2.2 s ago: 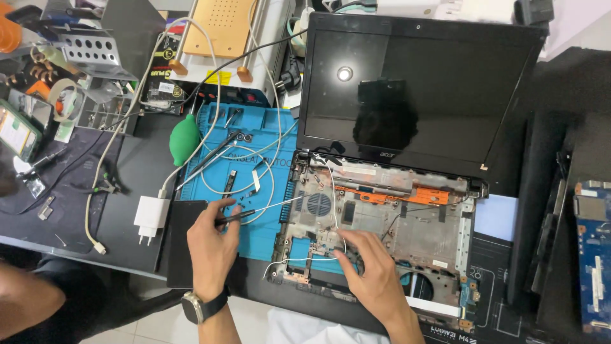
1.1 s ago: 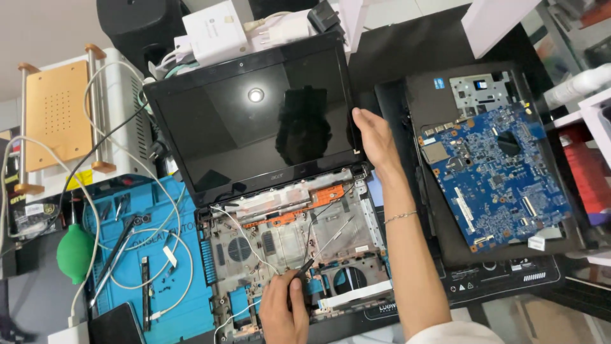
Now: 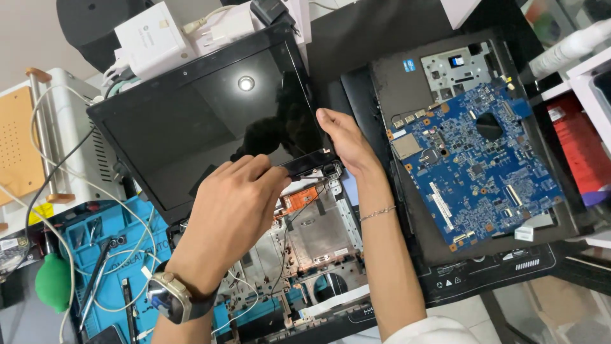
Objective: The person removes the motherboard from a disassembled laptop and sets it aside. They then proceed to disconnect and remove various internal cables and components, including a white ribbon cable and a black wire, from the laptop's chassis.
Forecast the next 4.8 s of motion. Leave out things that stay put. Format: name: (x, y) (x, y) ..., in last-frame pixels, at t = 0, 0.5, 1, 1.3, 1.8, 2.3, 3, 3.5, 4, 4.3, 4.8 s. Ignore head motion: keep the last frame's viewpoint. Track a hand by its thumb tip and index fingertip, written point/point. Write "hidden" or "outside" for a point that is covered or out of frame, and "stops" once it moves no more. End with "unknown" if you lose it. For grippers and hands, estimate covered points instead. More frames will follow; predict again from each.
thin screwdriver with black handle: (293, 161) (302, 156) hidden hidden hidden hidden hidden hidden (200, 213) (158, 257) (161, 245)
left hand: (285, 184)/(276, 184) (286, 186)/(284, 182) (312, 173)/(317, 163) (313, 158)/(306, 159) (311, 168)/(321, 146) (315, 167)/(317, 152) (318, 161)/(322, 138) (309, 161)/(307, 153) (174, 214)/(169, 215) (129, 274)/(131, 270) (147, 277)/(149, 276)
right hand: (319, 112)/(314, 126) (317, 112)/(315, 129) (317, 113)/(312, 127) (320, 112)/(312, 126) (324, 128)/(323, 132) (338, 117)/(335, 105) (335, 109)/(332, 106) (332, 110)/(328, 106) (289, 146)/(279, 147) (250, 208)/(239, 202) (239, 222)/(239, 216)

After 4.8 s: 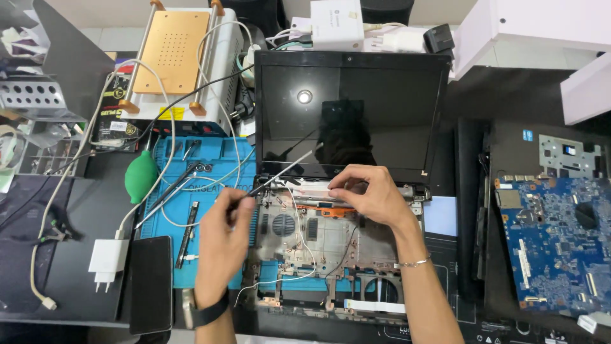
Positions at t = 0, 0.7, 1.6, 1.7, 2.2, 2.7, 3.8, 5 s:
thin screwdriver with black handle: (271, 180) (306, 192) (344, 191) (378, 183) (425, 162) hidden hidden hidden
black Acer laptop screen: (347, 117) (347, 117) (342, 113) (340, 110) (336, 110) (329, 111) (322, 115) (332, 102)
left hand: (251, 200)/(247, 201) (291, 216)/(289, 215) (316, 190)/(315, 183) (360, 185)/(358, 177) (407, 175)/(405, 170) (436, 181)/(441, 175) (458, 174)/(460, 168) (468, 158)/(466, 169)
right hand: (333, 193)/(334, 188) (298, 222)/(300, 207) (439, 142)/(432, 139) (439, 142)/(431, 140) (431, 142)/(421, 145) (424, 144)/(418, 150) (420, 158)/(423, 154) (409, 190)/(411, 186)

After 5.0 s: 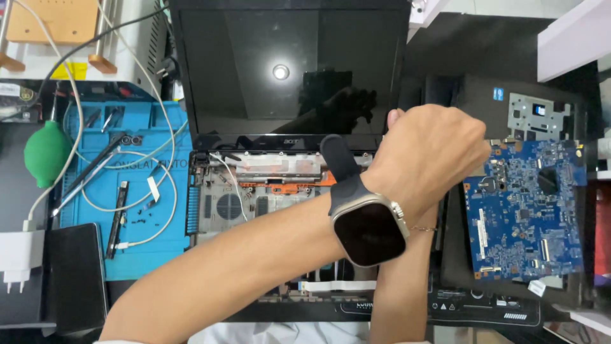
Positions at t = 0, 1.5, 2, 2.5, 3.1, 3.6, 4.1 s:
thin screwdriver with black handle: hidden hidden hidden (350, 160) (158, 273) (222, 289) (231, 299)
black Acer laptop screen: (289, 73) (283, 89) (287, 90) (287, 91) (313, 84) stops
left hand: (431, 137)/(429, 149) (417, 159)/(415, 161) (418, 162)/(413, 165) (338, 169)/(326, 161) (124, 293)/(123, 289) (201, 315)/(215, 310) (208, 322)/(214, 313)
right hand: (375, 166)/(377, 162) (396, 128)/(399, 125) (386, 128)/(389, 126) (394, 121)/(393, 114) (218, 252)/(210, 236) (205, 251)/(205, 243) (155, 257)/(156, 250)

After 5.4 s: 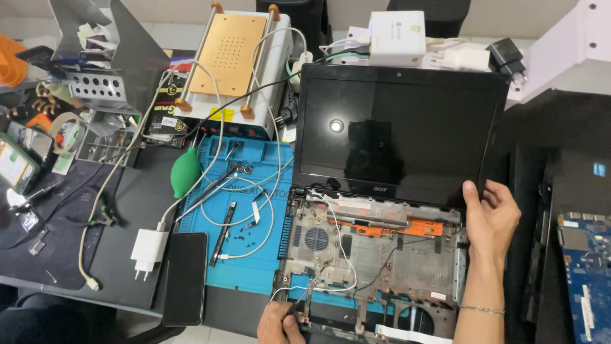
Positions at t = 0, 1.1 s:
thin screwdriver with black handle: (306, 292) (316, 283)
black Acer laptop screen: (396, 134) (415, 127)
right hand: (469, 186)/(480, 181) (504, 174)/(500, 172)

